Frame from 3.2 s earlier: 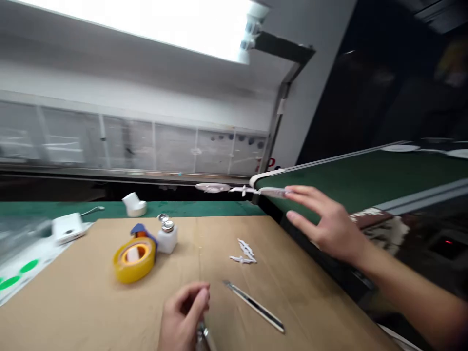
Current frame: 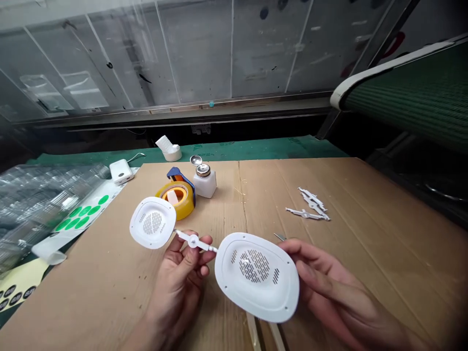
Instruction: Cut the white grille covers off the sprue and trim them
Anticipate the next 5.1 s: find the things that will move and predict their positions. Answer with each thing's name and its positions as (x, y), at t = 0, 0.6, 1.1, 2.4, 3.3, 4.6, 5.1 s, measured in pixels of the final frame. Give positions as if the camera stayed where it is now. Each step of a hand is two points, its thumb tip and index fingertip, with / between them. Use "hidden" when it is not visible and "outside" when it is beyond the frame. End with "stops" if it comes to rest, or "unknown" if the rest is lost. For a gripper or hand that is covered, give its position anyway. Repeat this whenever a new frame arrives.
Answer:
white oval grille cover: (153, 222) (157, 231) (150, 238) (178, 231) (171, 244) (202, 261) (212, 267)
white oval grille cover: (257, 276) (264, 271) (266, 265) (291, 238) (205, 144) (320, 188) (341, 214)
white plastic sprue: (194, 241) (198, 244) (201, 247) (238, 231) (189, 197) (231, 236) (242, 250)
beige-handled flush cutters: (262, 330) (262, 330) (262, 330) (262, 330) (251, 269) hidden hidden
left hand: (203, 246)/(192, 236) (205, 251)/(195, 239) (213, 255)/(197, 242) (247, 344)/(254, 302) (201, 249)/(186, 213) (232, 288)/(213, 229) (248, 311)/(222, 235)
right hand: (298, 260)/(278, 251) (302, 252)/(285, 246) (297, 243)/(285, 240) (306, 226)/(304, 215) (272, 297)/(246, 276) unknown

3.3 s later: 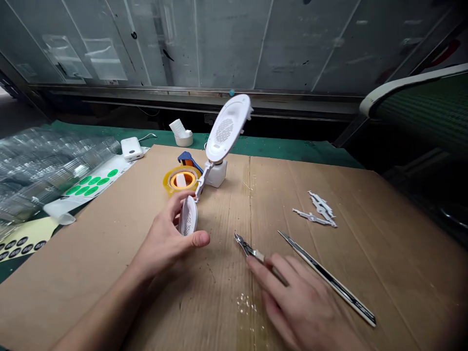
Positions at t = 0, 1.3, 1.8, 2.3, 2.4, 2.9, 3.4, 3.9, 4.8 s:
white oval grille cover: (189, 217) (213, 241) (224, 248) (231, 255) (232, 256) (235, 258) (232, 261) (157, 323) (151, 239)
white oval grille cover: (228, 128) (343, 189) (365, 217) (377, 241) (379, 244) (381, 256) (386, 269) (275, 248) (257, 272)
white plastic sprue: (203, 179) (239, 224) (251, 238) (262, 251) (262, 252) (264, 258) (263, 262) (214, 276) (205, 288)
beige-handled flush cutters: (257, 256) hidden hidden hidden (266, 301) (265, 302) (264, 304) outside (366, 264)
left hand: (211, 230)/(196, 196) (234, 272)/(222, 214) (248, 294)/(233, 220) (256, 311)/(241, 228) (257, 312)/(242, 228) (260, 318)/(243, 232) (254, 307)/(243, 236) outside/(184, 271) (234, 257)/(275, 296)

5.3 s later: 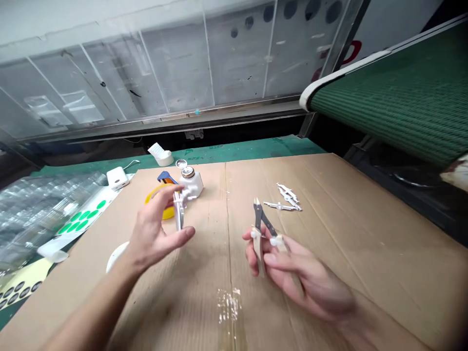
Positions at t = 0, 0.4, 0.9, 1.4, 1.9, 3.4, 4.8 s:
white oval grille cover: (118, 257) (118, 257) (118, 257) (118, 257) (118, 257) (118, 257) (198, 262)
white oval grille cover: (178, 210) (197, 250) (204, 256) (204, 255) (201, 257) (113, 254) (180, 257)
white plastic sprue: (186, 196) (225, 239) (239, 256) (241, 259) (235, 249) (276, 208) (273, 207)
beige-handled flush cutters: (267, 238) (257, 262) (246, 292) (252, 298) (243, 289) (222, 260) (222, 260)
slim metal utility knife: (291, 258) (291, 258) (291, 258) (291, 258) (291, 258) (291, 258) (302, 230)
left hand: (197, 227)/(189, 189) (219, 271)/(201, 226) (226, 282)/(206, 231) (229, 282)/(207, 229) (223, 280)/(205, 231) (133, 263)/(137, 231) (181, 254)/(216, 231)

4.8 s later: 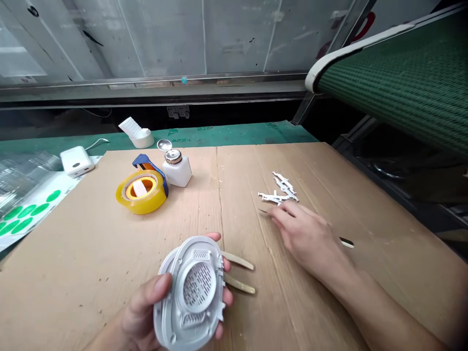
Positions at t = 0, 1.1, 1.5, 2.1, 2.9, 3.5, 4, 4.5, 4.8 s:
white oval grille cover: (195, 292) (207, 312) (207, 312) (208, 316) (210, 322) (159, 261) (127, 262) stops
white oval grille cover: (165, 281) hidden hidden hidden (171, 334) (138, 267) (143, 316) outside outside
slim metal utility knife: (307, 227) (280, 263) (283, 264) (281, 265) (271, 267) (297, 228) (288, 230) (270, 284) (271, 286)
left hand: (167, 279)/(213, 235) (201, 262)/(249, 309) (205, 269)/(248, 315) (207, 270)/(247, 319) (211, 268)/(248, 318) (157, 278)/(159, 236) (87, 292)/(196, 268) (196, 262)/outside (204, 267)/outside
right hand: (278, 217)/(268, 217) (246, 287)/(252, 281) (247, 285)/(257, 285) (248, 283)/(256, 290) (242, 293)/(248, 274) (278, 218)/(274, 218) (275, 224)/(268, 211) (234, 323)/(236, 305) (234, 317)/(238, 306)

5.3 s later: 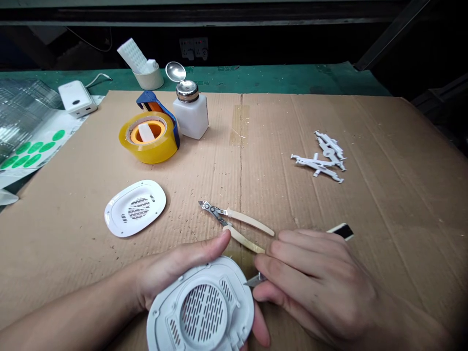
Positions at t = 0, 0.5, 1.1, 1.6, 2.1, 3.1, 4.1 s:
white oval grille cover: (201, 309) (200, 313) (203, 316) (205, 319) (208, 314) (207, 316) (200, 322)
slim metal utility knife: (300, 256) (293, 256) (288, 254) (277, 250) (278, 260) (276, 248) (309, 209)
left hand: (217, 231)/(261, 349) (228, 232)/outside (222, 230)/(257, 339) (234, 234)/outside (232, 232)/outside (239, 236)/outside (233, 241)/outside
right hand: (252, 283)/(259, 275) (248, 286)/(261, 283) (249, 296)/(260, 279) (246, 252)/(258, 254) (246, 283)/(261, 264) (232, 274)/(264, 258) (295, 203)/(282, 200)

